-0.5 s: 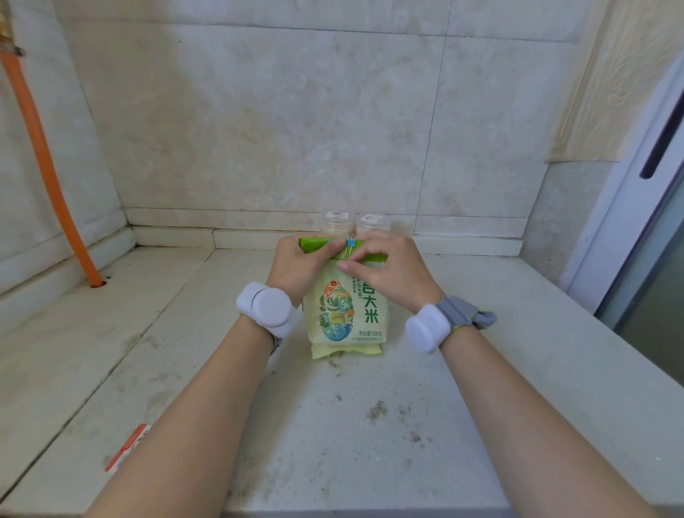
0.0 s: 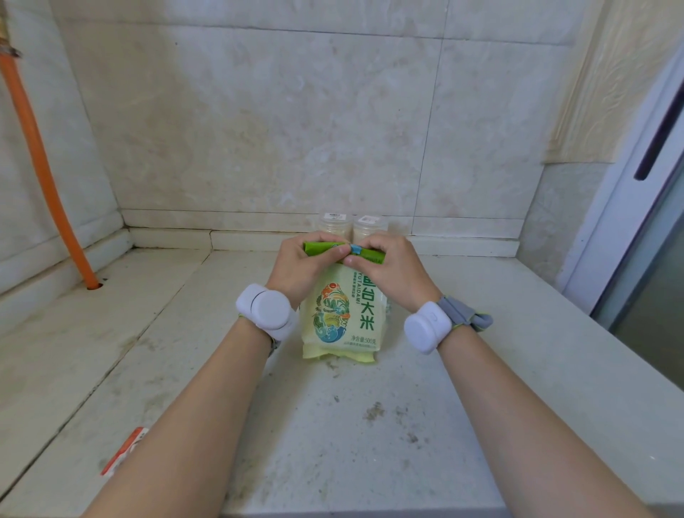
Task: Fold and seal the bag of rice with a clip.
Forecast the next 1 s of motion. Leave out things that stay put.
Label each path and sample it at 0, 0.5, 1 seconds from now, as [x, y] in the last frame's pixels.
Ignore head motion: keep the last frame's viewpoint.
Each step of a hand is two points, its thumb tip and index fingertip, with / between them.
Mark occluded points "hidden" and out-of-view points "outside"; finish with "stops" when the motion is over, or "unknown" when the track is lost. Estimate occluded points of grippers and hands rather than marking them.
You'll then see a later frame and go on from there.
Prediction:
green rice bag: [344, 302] [317, 271] [294, 263]
small blue clip: [356, 250] [305, 223] [292, 216]
left hand: [347, 249]/[349, 248] [292, 223]/[299, 224] [255, 215]/[251, 218]
right hand: [343, 257]/[349, 257] [341, 257]/[360, 250] [318, 288]/[318, 278]

